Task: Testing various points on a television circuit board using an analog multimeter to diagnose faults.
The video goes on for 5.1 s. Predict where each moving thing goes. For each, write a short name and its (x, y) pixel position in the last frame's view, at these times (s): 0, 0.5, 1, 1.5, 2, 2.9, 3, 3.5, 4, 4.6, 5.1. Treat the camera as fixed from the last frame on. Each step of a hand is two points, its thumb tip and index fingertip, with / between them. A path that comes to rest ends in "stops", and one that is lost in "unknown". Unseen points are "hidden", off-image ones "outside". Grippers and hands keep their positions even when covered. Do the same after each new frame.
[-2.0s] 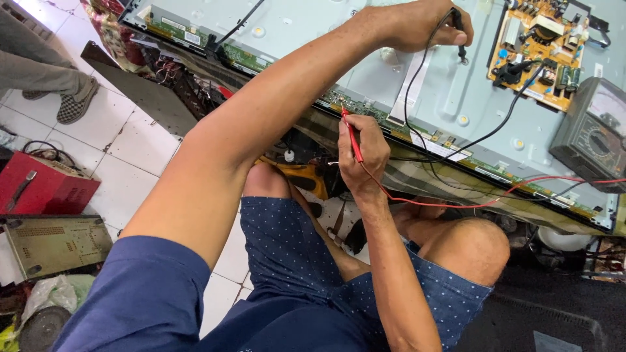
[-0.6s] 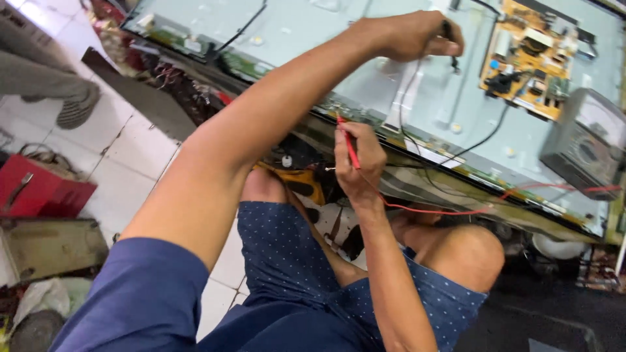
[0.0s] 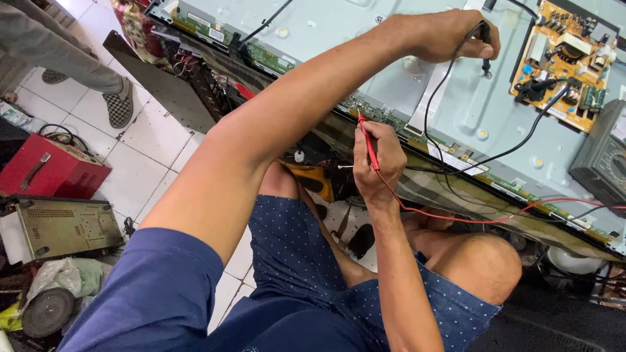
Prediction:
red multimeter probe: (369, 146) (369, 145) (371, 146) (425, 192) (437, 209) (461, 230) (460, 231) (455, 231) (452, 230) (454, 233) (458, 236)
right hand: (360, 132)/(364, 126) (358, 130)/(364, 124) (360, 131)/(365, 125) (409, 180)/(406, 173) (419, 198)/(417, 196) (442, 217)/(442, 219) (441, 216)/(441, 218) (437, 218)/(435, 218) (434, 217)/(431, 219) (435, 220)/(433, 221) (441, 224)/(436, 224)

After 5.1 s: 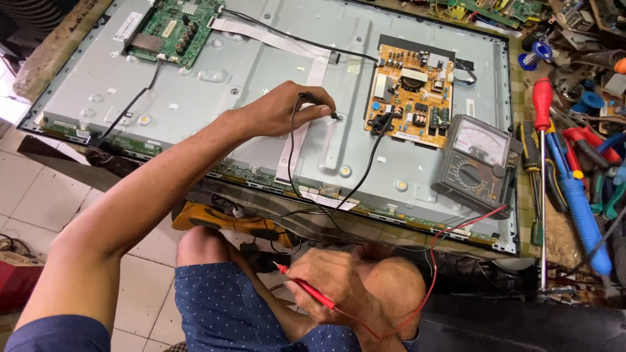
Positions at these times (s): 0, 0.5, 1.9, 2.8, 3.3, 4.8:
red multimeter probe: (309, 288) (306, 287) (262, 213) (254, 205) (249, 204) (251, 199)
right hand: (289, 280)/(287, 280) (286, 280)/(287, 281) (249, 201)/(250, 197) (241, 194)/(242, 190) (236, 193)/(235, 190) (240, 191)/(238, 186)

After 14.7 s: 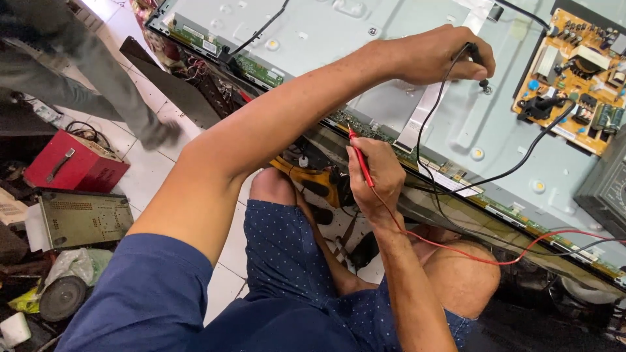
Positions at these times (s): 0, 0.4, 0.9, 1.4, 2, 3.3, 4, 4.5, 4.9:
red multimeter probe: (362, 161) (362, 161) (364, 158) (363, 158) (362, 157) (465, 269) (555, 307) (554, 302) (547, 301)
right hand: (351, 148)/(353, 143) (349, 147)/(353, 141) (356, 147)/(356, 141) (352, 146)/(356, 140) (352, 146)/(356, 139) (443, 253)/(447, 239) (548, 292)/(541, 278) (544, 284)/(537, 274) (535, 278)/(529, 271)

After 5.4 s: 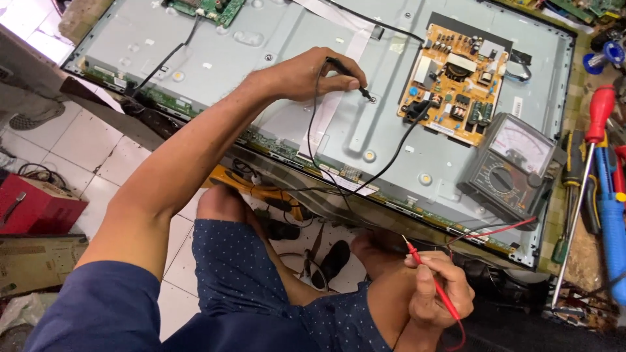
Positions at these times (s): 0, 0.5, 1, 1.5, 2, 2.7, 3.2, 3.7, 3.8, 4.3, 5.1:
red multimeter probe: (436, 285) (428, 282) (421, 275) (445, 267) (444, 268) (437, 266) (436, 266) (428, 261) (427, 260) (423, 258) (414, 253)
right hand: (424, 266)/(423, 260) (416, 258)/(417, 255) (410, 255)/(411, 252) (443, 253)/(445, 242) (437, 250)/(447, 244) (430, 250)/(440, 242) (429, 248)/(438, 240) (420, 244)/(430, 235) (420, 243)/(429, 235) (417, 240)/(424, 234) (406, 236)/(414, 227)

